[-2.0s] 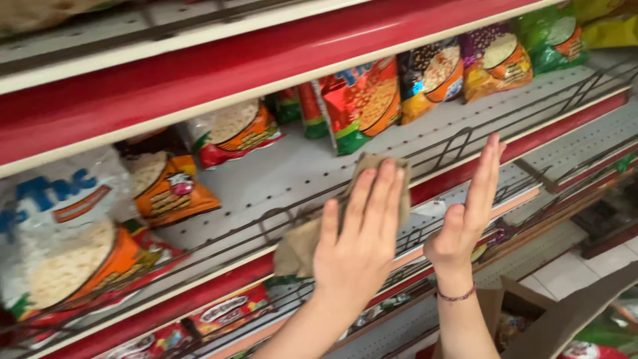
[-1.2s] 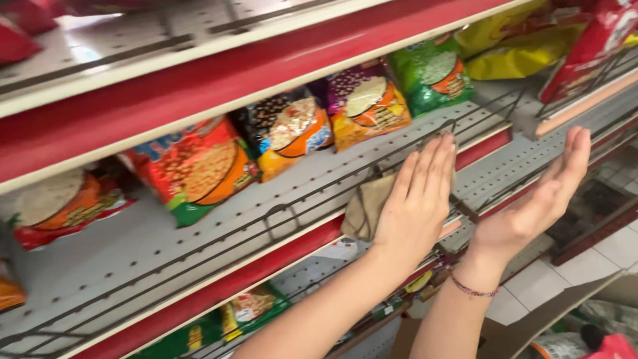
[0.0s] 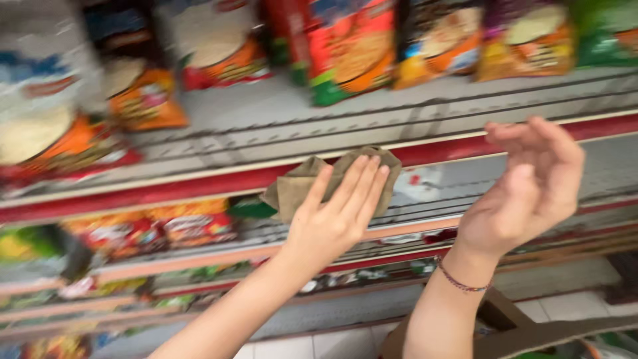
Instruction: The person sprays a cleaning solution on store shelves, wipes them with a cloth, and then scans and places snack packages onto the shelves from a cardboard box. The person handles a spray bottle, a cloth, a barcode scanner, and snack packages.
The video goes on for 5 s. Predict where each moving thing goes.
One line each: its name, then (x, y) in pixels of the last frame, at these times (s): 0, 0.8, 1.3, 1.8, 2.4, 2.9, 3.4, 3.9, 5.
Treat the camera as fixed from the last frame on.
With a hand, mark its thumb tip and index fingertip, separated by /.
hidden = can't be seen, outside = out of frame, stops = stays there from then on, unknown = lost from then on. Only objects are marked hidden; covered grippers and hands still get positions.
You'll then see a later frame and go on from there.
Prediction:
olive-brown cloth: (332, 185) outside (155, 265) (157, 276) (289, 253) (403, 239) (499, 219) (490, 221) (152, 283)
left hand: (361, 202)/(379, 167) (13, 248)/(4, 218) (173, 272)/(177, 249) (177, 288)/(188, 264) (306, 269)/(317, 243) (429, 252)/(440, 225) (525, 231)/(539, 206) (518, 234)/(532, 209) (167, 297)/(175, 267)
right hand: (518, 165)/(530, 126) (130, 250)/(130, 229) (231, 283)/(224, 268) (251, 289)/(244, 274) (313, 285)/(310, 269) (415, 282)/(417, 269) (453, 252)/(462, 242) (459, 261)/(474, 251) (232, 285)/(230, 270)

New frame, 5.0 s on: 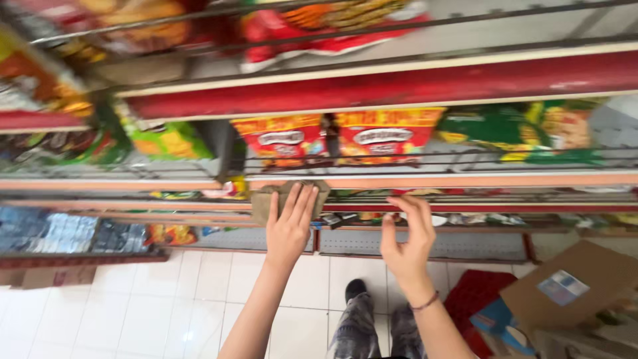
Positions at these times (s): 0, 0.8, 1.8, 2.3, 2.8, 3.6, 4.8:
olive-brown cloth: (289, 201) (335, 176) (324, 181) (402, 183) (514, 180) outside (488, 183)
left hand: (301, 217)/(312, 189) (346, 186)/(358, 164) (338, 192)/(339, 168) (423, 196)/(444, 173) (537, 196)/(576, 173) outside (501, 203)/(529, 179)
right hand: (390, 215)/(392, 199) (366, 219)/(386, 181) (375, 206)/(412, 176) (439, 209)/(489, 185) (547, 225)/(599, 204) outside (528, 208)/(570, 192)

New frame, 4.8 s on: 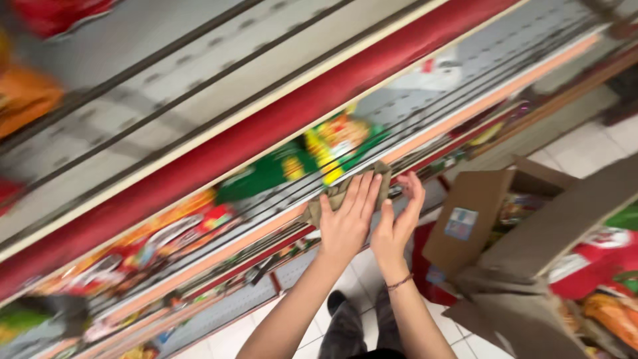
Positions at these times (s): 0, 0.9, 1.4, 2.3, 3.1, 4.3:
olive-brown cloth: (347, 194) (154, 318) (307, 316) outside outside hidden
left hand: (367, 207)/(374, 177) (165, 325)/(149, 303) (276, 334)/(287, 286) outside outside outside
right hand: (386, 203)/(409, 174) (237, 294)/(243, 262) (326, 329)/(318, 274) outside outside outside

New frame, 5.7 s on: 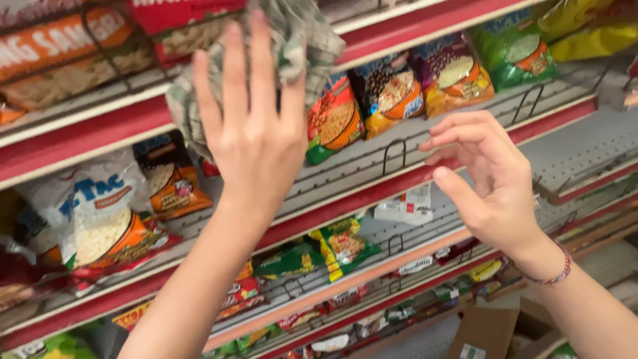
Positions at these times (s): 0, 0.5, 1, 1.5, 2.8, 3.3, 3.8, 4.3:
green checkered cloth: (257, 75) (455, 46) (590, 1) (583, 4) outside outside outside outside
left hand: (292, 76)/(301, 39) (493, 66)/(484, 47) (628, 29)/(622, 3) (625, 26)/(618, 4) outside outside outside outside
right hand: (438, 170)/(440, 140) (547, 77)/(568, 51) outside outside (0, 238)/outside (9, 213)/outside outside outside

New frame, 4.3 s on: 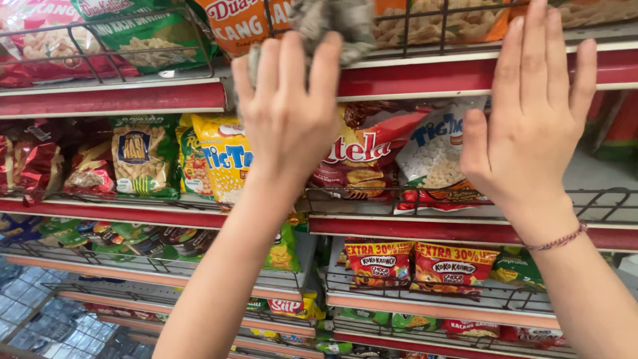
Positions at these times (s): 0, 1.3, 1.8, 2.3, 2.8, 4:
green checkered cloth: (314, 35) (421, 227) (377, 230) (538, 241) outside outside
left hand: (327, 70)/(340, 32) (445, 252)/(473, 233) (403, 246)/(414, 231) (570, 270)/(596, 244) outside outside
right hand: (474, 102)/(519, 22) (480, 253)/(506, 209) (492, 258)/(514, 210) outside outside outside

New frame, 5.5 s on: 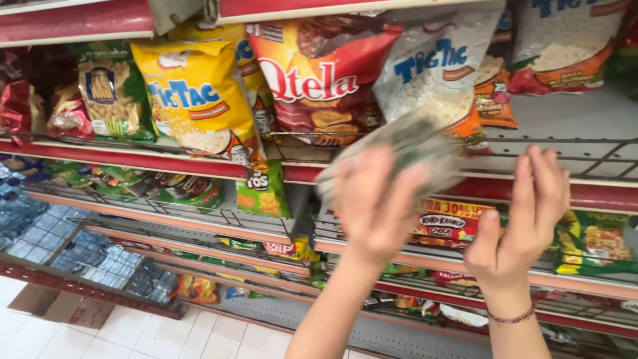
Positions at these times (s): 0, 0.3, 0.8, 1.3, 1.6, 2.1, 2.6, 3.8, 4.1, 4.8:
green checkered cloth: (394, 160) (390, 154) (337, 165) (444, 197) (569, 228) outside outside outside outside (607, 291)
left hand: (408, 179)/(415, 163) (417, 169)/(438, 140) (354, 183)/(365, 155) (470, 223)/(488, 210) (603, 265)/(632, 243) outside outside outside outside (612, 307)/outside
right hand: (489, 207)/(520, 158) (465, 196)/(503, 148) (464, 198)/(501, 151) (576, 236)/(625, 189) outside outside outside outside outside outside

